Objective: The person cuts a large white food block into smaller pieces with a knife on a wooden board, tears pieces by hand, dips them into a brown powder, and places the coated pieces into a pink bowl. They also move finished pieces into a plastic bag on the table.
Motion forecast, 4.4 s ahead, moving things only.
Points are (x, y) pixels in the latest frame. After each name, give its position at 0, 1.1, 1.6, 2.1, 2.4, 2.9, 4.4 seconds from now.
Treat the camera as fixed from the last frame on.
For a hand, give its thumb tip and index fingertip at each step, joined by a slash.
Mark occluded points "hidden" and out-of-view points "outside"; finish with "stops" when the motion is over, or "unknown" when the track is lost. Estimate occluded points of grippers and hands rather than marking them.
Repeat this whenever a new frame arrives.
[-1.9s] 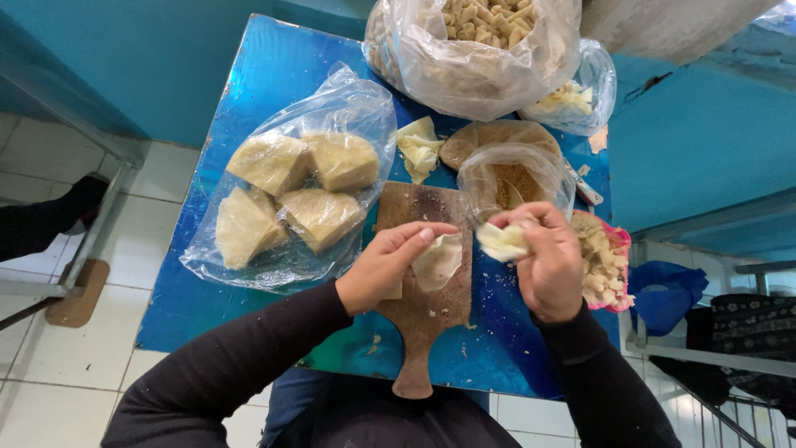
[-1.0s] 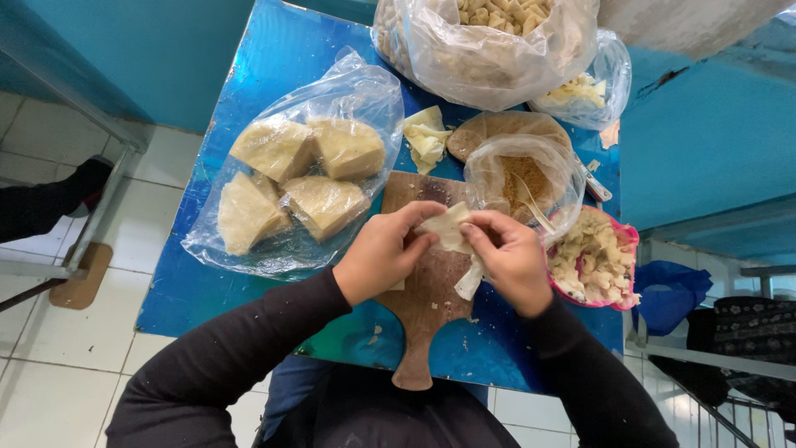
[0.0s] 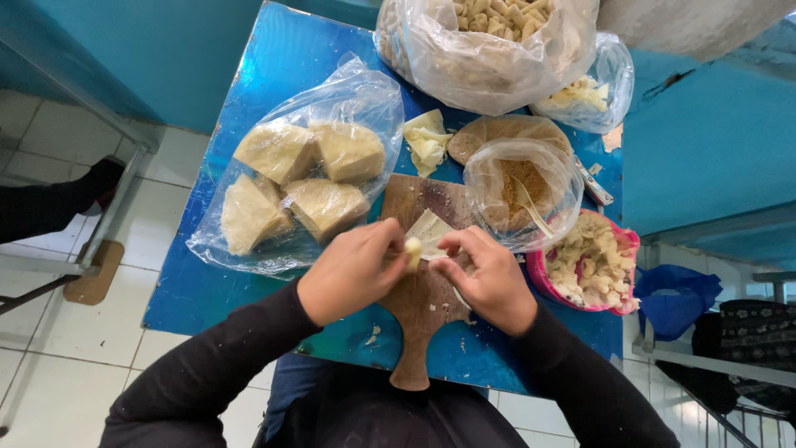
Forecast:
crumpled pale pastry sheet: (425, 141) (438, 145) (460, 183) (482, 207) (478, 187) (466, 200) (501, 222)
small torn pastry scrap: (461, 296) (478, 265) (483, 252) hidden hidden hidden hidden
thin triangular stack of pastry sheets: (412, 253) (442, 270) stops
left hand: (408, 259)/(394, 245) (422, 113)/(433, 106) (446, 146)/(456, 143) (441, 194)/(468, 161) (441, 159)/(457, 140) (470, 204)/(476, 202) (460, 228)/(464, 190)
right hand: (435, 264)/(443, 246) (472, 227)/(490, 196) (477, 245)/(492, 199) (512, 214)/(508, 199) (519, 208)/(518, 192) (473, 236)/(472, 204) (536, 234)/(513, 206)

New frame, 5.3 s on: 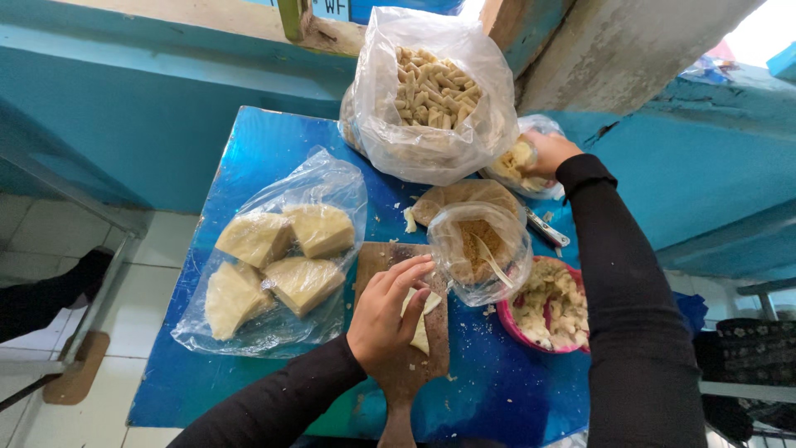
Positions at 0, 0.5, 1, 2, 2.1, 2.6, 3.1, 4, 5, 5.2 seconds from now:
small clear plastic bag of pastry scraps: (522, 159) (527, 156) (545, 121) (549, 167) (544, 169) (560, 162) (536, 176) (552, 168) (552, 183) (552, 183)
thin translucent pastry sheet: (430, 300) (430, 300) (430, 300) (430, 300) (430, 300) (430, 300) (430, 300) (430, 300) (397, 302) (399, 309)
thin triangular stack of pastry sheets: (418, 326) (418, 326) (418, 326) (418, 326) (418, 326) (418, 326) (418, 326) (418, 326) (365, 281) (374, 283)
left hand: (425, 294)/(430, 267) (425, 290)/(428, 262) (427, 291)/(432, 263) (539, 156)/(538, 158) (541, 160)/(536, 161) (561, 172)/(546, 172) (410, 210)/(412, 205) (392, 283)/(389, 278) (378, 267)/(370, 245) (387, 273)/(378, 250)
right hand: (511, 173)/(510, 135) (525, 133)/(536, 134) (566, 117)/(560, 113) (542, 158)/(586, 137) (539, 175)/(546, 173) (571, 121)/(587, 100) (534, 154)/(550, 110) (576, 160)/(566, 152) (418, 315)/(424, 304) (419, 317)/(422, 296)

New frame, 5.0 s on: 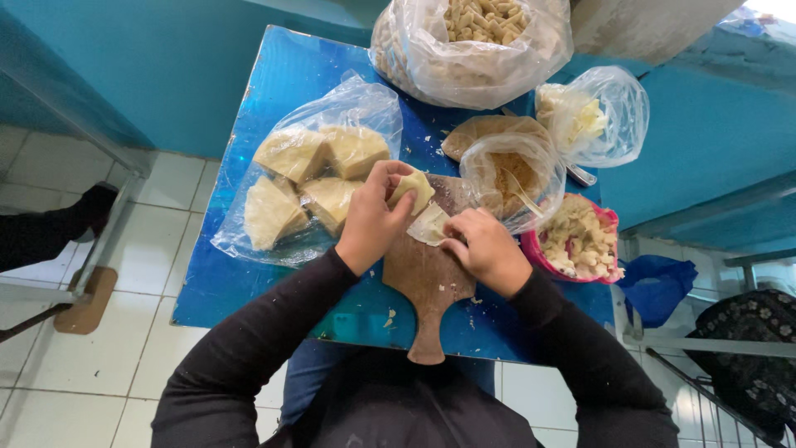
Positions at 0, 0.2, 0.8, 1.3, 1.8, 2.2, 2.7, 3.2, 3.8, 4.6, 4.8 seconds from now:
thin translucent pastry sheet: (430, 225) (436, 228) (434, 223) (441, 238) stops
thin triangular stack of pastry sheets: (412, 192) (420, 194) (423, 196) (426, 198) (441, 204) (443, 208) (439, 220) (436, 221) (445, 222) (444, 229) (439, 237)
left hand: (412, 192)/(405, 170) (420, 199)/(414, 174) (417, 205)/(411, 180) (415, 208)/(405, 167) (422, 227)/(406, 159) (426, 229)/(403, 160) (434, 222)/(408, 166) (434, 229)/(418, 175) (429, 226)/(428, 196) (436, 226)/(446, 218) (430, 221)/(442, 219)
right hand: (444, 245)/(451, 234) (447, 244)/(452, 223) (431, 245)/(438, 241) (452, 229)/(455, 222) (451, 233)/(451, 220) (457, 232)/(454, 219) (460, 230)/(454, 226) (453, 236)/(447, 231) (476, 219)/(466, 213) (442, 256)/(446, 241) (458, 244)/(461, 199)

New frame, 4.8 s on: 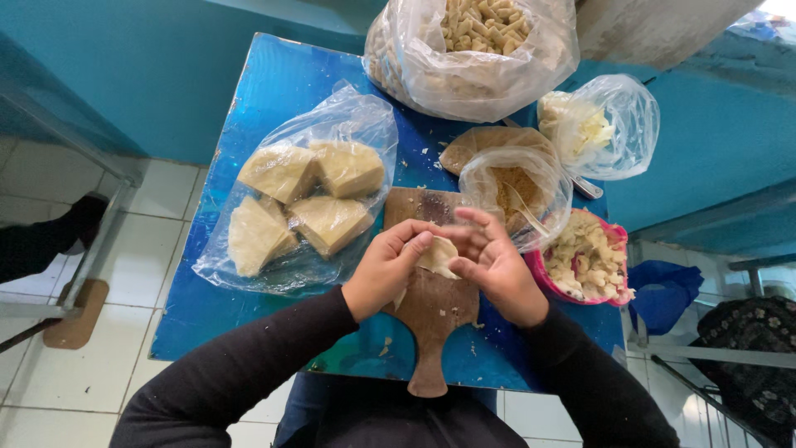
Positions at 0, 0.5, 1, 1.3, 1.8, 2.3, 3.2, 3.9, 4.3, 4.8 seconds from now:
left hand: (427, 238)/(440, 236) (423, 253)/(421, 221) (427, 256)/(418, 220) (412, 221)/(413, 198) (416, 251)/(419, 207) (432, 258)/(431, 223) (350, 293)/(361, 262) (274, 240)/(289, 232) (276, 264)/(259, 240) (258, 251)/(240, 255)
right hand: (458, 266)/(460, 216) (444, 250)/(447, 221) (439, 250)/(443, 216) (445, 253)/(452, 246) (450, 265)/(449, 263) (455, 250)/(460, 245) (451, 255)/(459, 241) (436, 262)/(439, 253) stops

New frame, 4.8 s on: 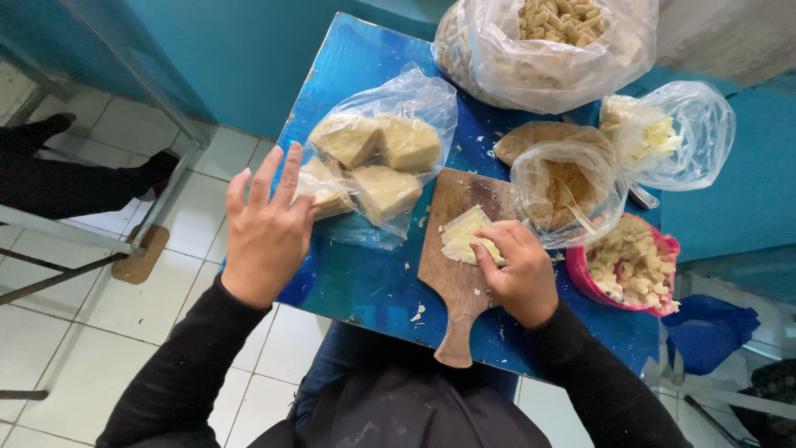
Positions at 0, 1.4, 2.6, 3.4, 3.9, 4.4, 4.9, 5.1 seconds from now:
thick wedge-shaped stack of pastry sheets: (317, 189) (451, 239) (456, 181) (467, 199) (490, 217) (490, 222) stops
thin pale pastry sheet: hidden hidden (531, 209) (474, 240) (479, 252) stops
left hand: (316, 207)/(300, 207) (419, 222)/(419, 232) (448, 205)/(444, 187) (451, 209)/(458, 203) (476, 249)/(490, 232) (478, 258)/(489, 234) (476, 258)/(476, 255) (478, 258)/(476, 255)
right hand: (476, 246)/(479, 234) (510, 234)/(515, 228) (535, 234)/(538, 231) (465, 283)/(475, 265) (494, 258)/(503, 241) (493, 260)/(498, 242) (491, 261)/(496, 247) (488, 264)/(501, 245)

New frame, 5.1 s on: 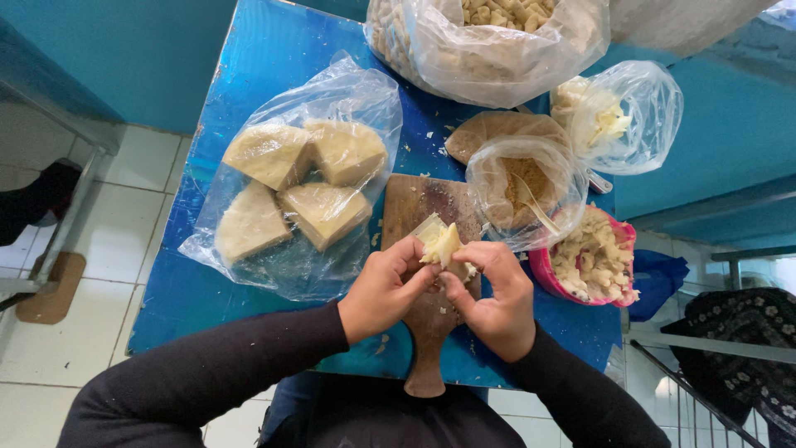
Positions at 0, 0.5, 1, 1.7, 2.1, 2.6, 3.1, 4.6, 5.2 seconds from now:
thick wedge-shaped stack of pastry sheets: (442, 244) (436, 246) (416, 225) (414, 219) (437, 242) (436, 252) (330, 214) (314, 218) (314, 218)
thin pale pastry sheet: hidden (465, 241) (514, 225) (438, 269) (428, 298) (428, 298) hidden hidden hidden
thin pale pastry sheet: hidden hidden hidden hidden hidden (481, 251) (431, 284) (437, 292) (443, 297)
left hand: (437, 268)/(434, 264) (426, 257)/(431, 249) (396, 239)/(402, 223) (398, 232)/(402, 211) (425, 255)/(426, 252) (420, 250)/(424, 257) (313, 208)/(303, 200) (420, 287)/(411, 281) (416, 295)/(412, 284)
right hand: (448, 277)/(460, 256) (476, 256)/(470, 248) (531, 226)/(532, 221) (433, 304)/(434, 288) (444, 284)/(459, 265) (500, 256)/(499, 249) (434, 314)/(434, 300) (454, 289)/(463, 289) (575, 318)/(587, 280)

